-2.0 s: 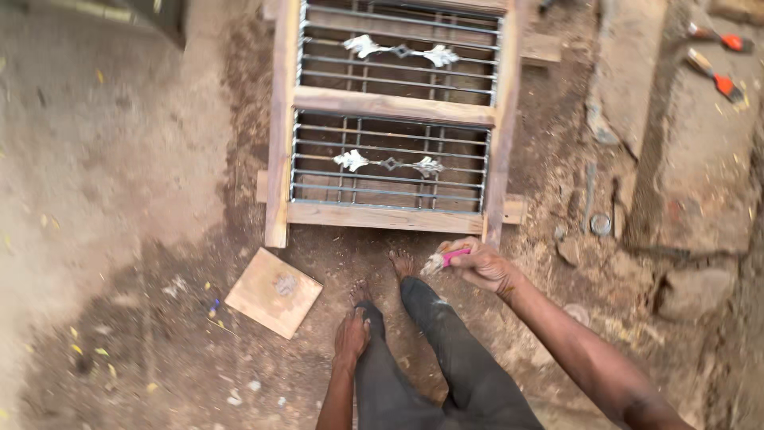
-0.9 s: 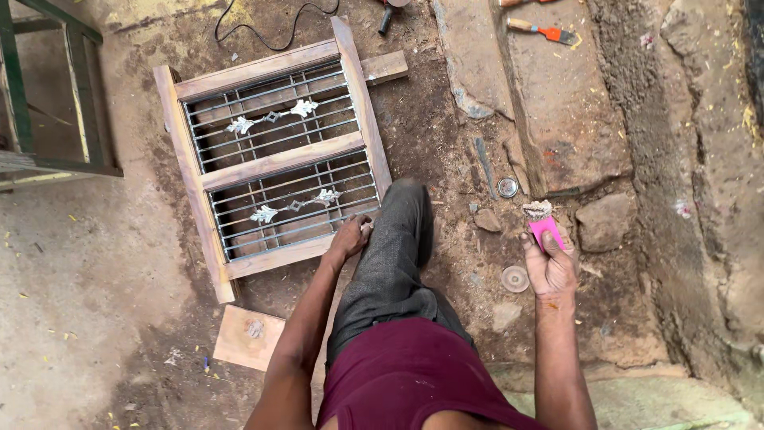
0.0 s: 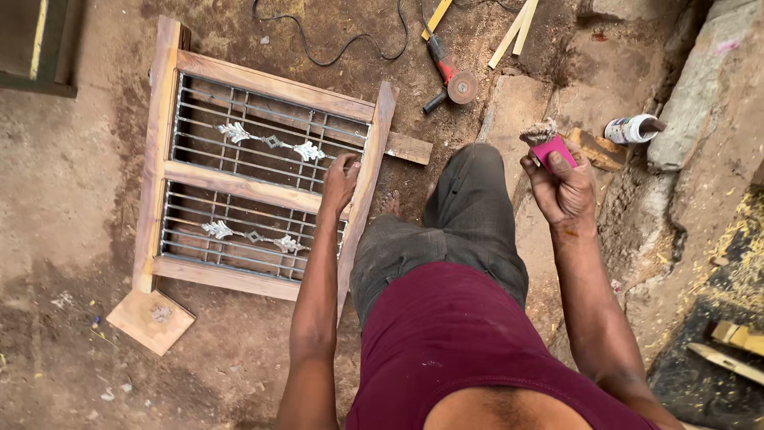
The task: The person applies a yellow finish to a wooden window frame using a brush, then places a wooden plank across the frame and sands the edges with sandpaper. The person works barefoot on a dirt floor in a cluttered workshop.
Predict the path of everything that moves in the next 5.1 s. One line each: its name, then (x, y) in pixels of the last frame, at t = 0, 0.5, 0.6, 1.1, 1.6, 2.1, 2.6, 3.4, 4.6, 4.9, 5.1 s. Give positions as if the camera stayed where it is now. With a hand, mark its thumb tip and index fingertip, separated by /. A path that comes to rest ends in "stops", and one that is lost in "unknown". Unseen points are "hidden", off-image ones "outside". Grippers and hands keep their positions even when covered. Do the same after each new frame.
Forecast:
pink putty scraper: (550, 149) outside outside outside outside (215, 42) (238, 55) (222, 70) (199, 61) (196, 45) (194, 61)
left hand: (356, 167)/(353, 158) (345, 217)/(337, 221) (360, 198)/(352, 202) (370, 115)/(362, 123) (343, 76)/(350, 83) (283, 117)/(293, 130) (284, 116)/(294, 127) (283, 118)/(288, 128) stops
right hand: (554, 154)/(552, 136) outside outside outside outside (213, 45)/(207, 55) (251, 43)/(239, 63) (235, 52)/(219, 71) (197, 33)/(197, 61) (196, 23)/(196, 51) (194, 35)/(192, 59)

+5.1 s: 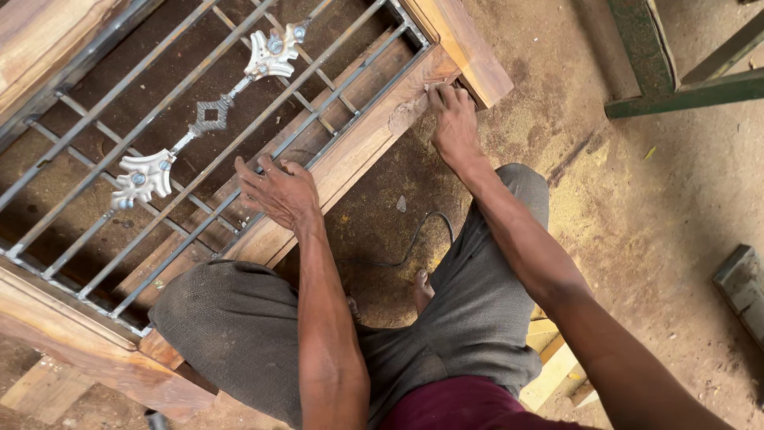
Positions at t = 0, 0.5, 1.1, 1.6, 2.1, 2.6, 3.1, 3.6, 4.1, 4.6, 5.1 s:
pink putty scraper: (433, 92) (445, 87) (450, 75) (455, 76) (450, 91) (445, 96) (441, 101) (455, 94) (476, 59) (389, 141) (393, 135)
left hand: (289, 169)/(267, 160) (288, 169)/(265, 161) (293, 168)/(270, 160) (294, 169)/(271, 160) (294, 166)/(270, 158) (295, 165)/(270, 156) (293, 167)/(268, 155) (295, 163)/(271, 154) (296, 165)/(270, 156) (297, 163)/(274, 154) (293, 154)/(273, 146)
right hand: (460, 120)/(436, 92) (462, 131)/(439, 89) (457, 88)/(447, 76) (476, 85)/(466, 82) (462, 97)/(448, 95) (481, 124)/(459, 96) (460, 106)/(440, 100) (468, 89)/(452, 89) (489, 56)/(472, 56) (411, 172)/(388, 145) (420, 159)/(393, 133)

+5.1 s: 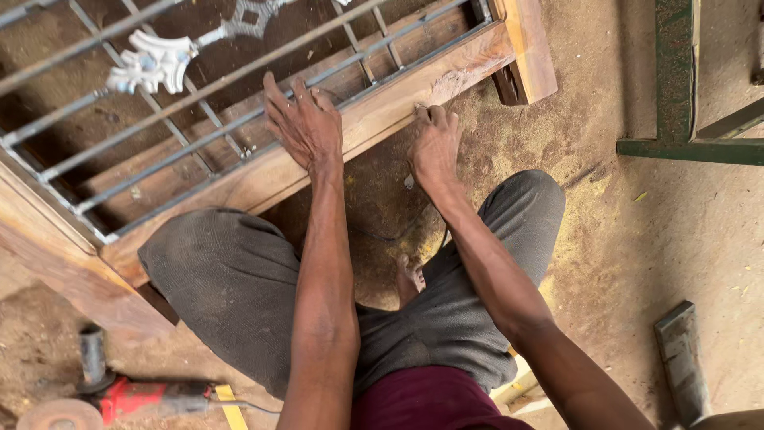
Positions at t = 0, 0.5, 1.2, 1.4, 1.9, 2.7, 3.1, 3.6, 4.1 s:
pink putty scraper: (421, 110) (420, 118) (401, 107) (400, 102) (418, 90) (430, 93) (380, 114) (392, 115) (364, 121)
left hand: (315, 98)/(296, 83) (306, 86)/(291, 71) (167, 160)/(168, 145) (143, 356)/(121, 336) (298, 407)/(271, 363) (267, 402)/(233, 368) (263, 411)/(230, 380) (268, 408)/(237, 363) (276, 408)/(246, 365)
right hand: (441, 141)/(422, 108) (453, 132)/(419, 106) (435, 132)/(402, 107) (439, 118)/(397, 107) (449, 104)/(415, 97) (456, 91)/(432, 102) (422, 120)/(382, 108) (428, 123)/(389, 116) (401, 142)/(362, 119)

